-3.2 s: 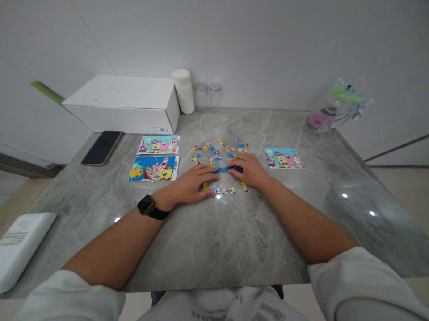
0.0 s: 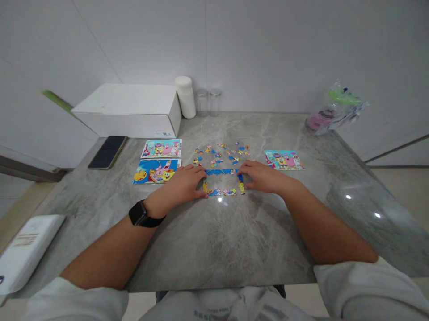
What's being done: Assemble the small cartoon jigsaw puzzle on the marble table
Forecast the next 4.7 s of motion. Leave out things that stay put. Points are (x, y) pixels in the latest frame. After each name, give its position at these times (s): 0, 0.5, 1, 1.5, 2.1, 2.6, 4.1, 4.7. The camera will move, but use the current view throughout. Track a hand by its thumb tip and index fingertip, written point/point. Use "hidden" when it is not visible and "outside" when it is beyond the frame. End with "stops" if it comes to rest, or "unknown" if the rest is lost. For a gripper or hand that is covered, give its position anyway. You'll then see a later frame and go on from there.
left hand: (208, 195)/(207, 181) (206, 195)/(206, 180) (205, 172)/(206, 158) (199, 168)/(202, 154) (197, 168)/(199, 157) (198, 169)/(201, 157) (193, 166)/(197, 155) (193, 166)/(198, 153)
right hand: (246, 187)/(237, 177) (246, 184)/(237, 177) (253, 155)/(248, 149) (253, 158)/(247, 156) (255, 160)/(247, 155) (252, 160)/(243, 155) (249, 164)/(235, 159) (250, 162)/(239, 158)

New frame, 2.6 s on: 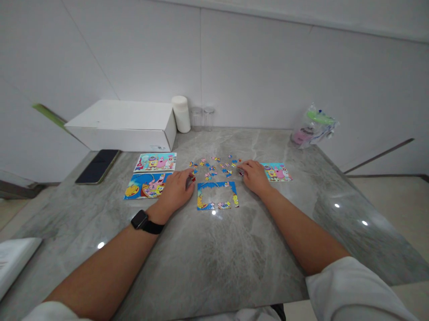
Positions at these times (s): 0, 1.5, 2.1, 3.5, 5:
right hand: (245, 173)/(236, 168) (241, 176)/(229, 172) (243, 174)/(232, 171) (232, 175)/(228, 170) (228, 158)/(222, 156)

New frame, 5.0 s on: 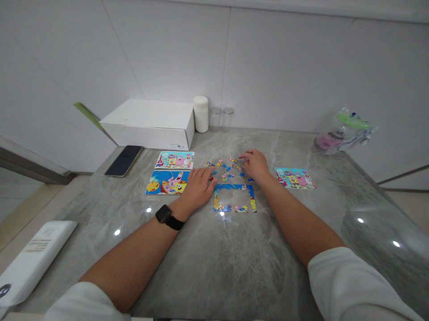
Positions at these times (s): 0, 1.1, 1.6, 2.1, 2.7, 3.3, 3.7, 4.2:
left hand: (216, 180)/(216, 170) (212, 179)/(205, 159) (203, 181)/(209, 171) (204, 180)/(210, 178) (208, 180)/(210, 179) (209, 180)/(212, 178) (210, 180)/(213, 177) (213, 180)/(217, 176)
right hand: (245, 160)/(239, 158) (243, 165)/(235, 160) (252, 155)/(242, 150) (252, 158)/(242, 156) (261, 167)/(253, 170) (267, 164)/(260, 166) (269, 161)/(262, 163) (267, 159)/(265, 162)

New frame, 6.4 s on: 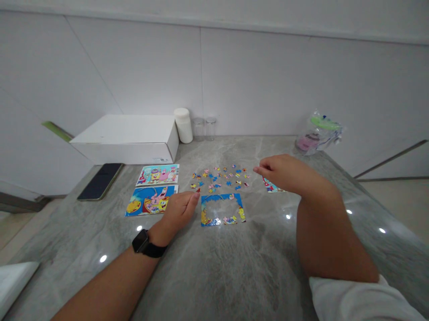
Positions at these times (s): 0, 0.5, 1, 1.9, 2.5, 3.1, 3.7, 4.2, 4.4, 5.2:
yellow puzzle piece: (194, 186) (194, 186) (194, 186) (194, 186) (194, 186) (194, 186) (194, 186) (194, 186) (194, 184) (201, 180)
left hand: (198, 194)/(191, 209) (191, 190)/(194, 196) (199, 174)/(201, 172) (216, 169)/(215, 168) (203, 162)/(199, 163) (206, 172)/(199, 168) (202, 176)/(196, 171) (198, 178)/(193, 172) (195, 186)/(193, 174) (200, 180)/(199, 179)
right hand: (255, 169)/(263, 178) (260, 167)/(259, 170) (249, 167)/(247, 166) (245, 166)/(244, 167) (240, 162)/(237, 161) stops

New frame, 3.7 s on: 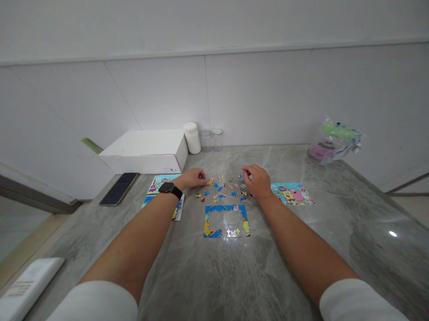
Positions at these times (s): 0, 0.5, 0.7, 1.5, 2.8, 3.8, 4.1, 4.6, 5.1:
yellow puzzle piece: (198, 195) (198, 195) (199, 194) (204, 189) (237, 217) (239, 232) (239, 232) (239, 232) (242, 231)
left hand: (208, 186)/(203, 181) (203, 188)/(199, 182) (200, 196)/(199, 184) (204, 190)/(203, 189) (234, 221)/(233, 212) (236, 238)/(236, 228) (236, 238)/(236, 233) (236, 237)/(237, 236) (237, 238)/(242, 235)
right hand: (245, 173)/(241, 171) (246, 173)/(241, 171) (245, 172)/(241, 171) (244, 172)/(239, 171) (240, 215)/(243, 221) (247, 227)/(245, 227) (243, 236)/(241, 238) (243, 236)/(240, 236) (251, 232)/(246, 230)

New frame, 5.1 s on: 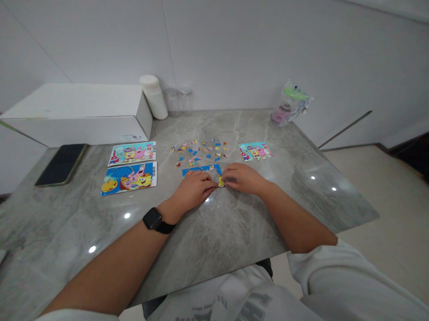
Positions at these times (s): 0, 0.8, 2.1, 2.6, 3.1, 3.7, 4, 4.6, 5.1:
red puzzle piece: (178, 164) (178, 164) (178, 164) (178, 164) (177, 164) (176, 163) (176, 162) (192, 160) (199, 177)
left hand: (215, 189)/(219, 188) (217, 190)/(219, 190) (154, 141)/(155, 162) (161, 154)/(167, 158) (180, 165)/(178, 163) (176, 165)/(177, 163) (175, 166)/(176, 163) (197, 165)/(196, 155) (203, 180)/(194, 172)
right hand: (226, 184)/(221, 183) (224, 186)/(220, 185) (226, 167)/(221, 165) (227, 167)/(222, 166) (227, 167)/(222, 167) (226, 168)/(222, 168) (226, 168)/(222, 168) (215, 171)/(209, 164) (202, 182)/(198, 177)

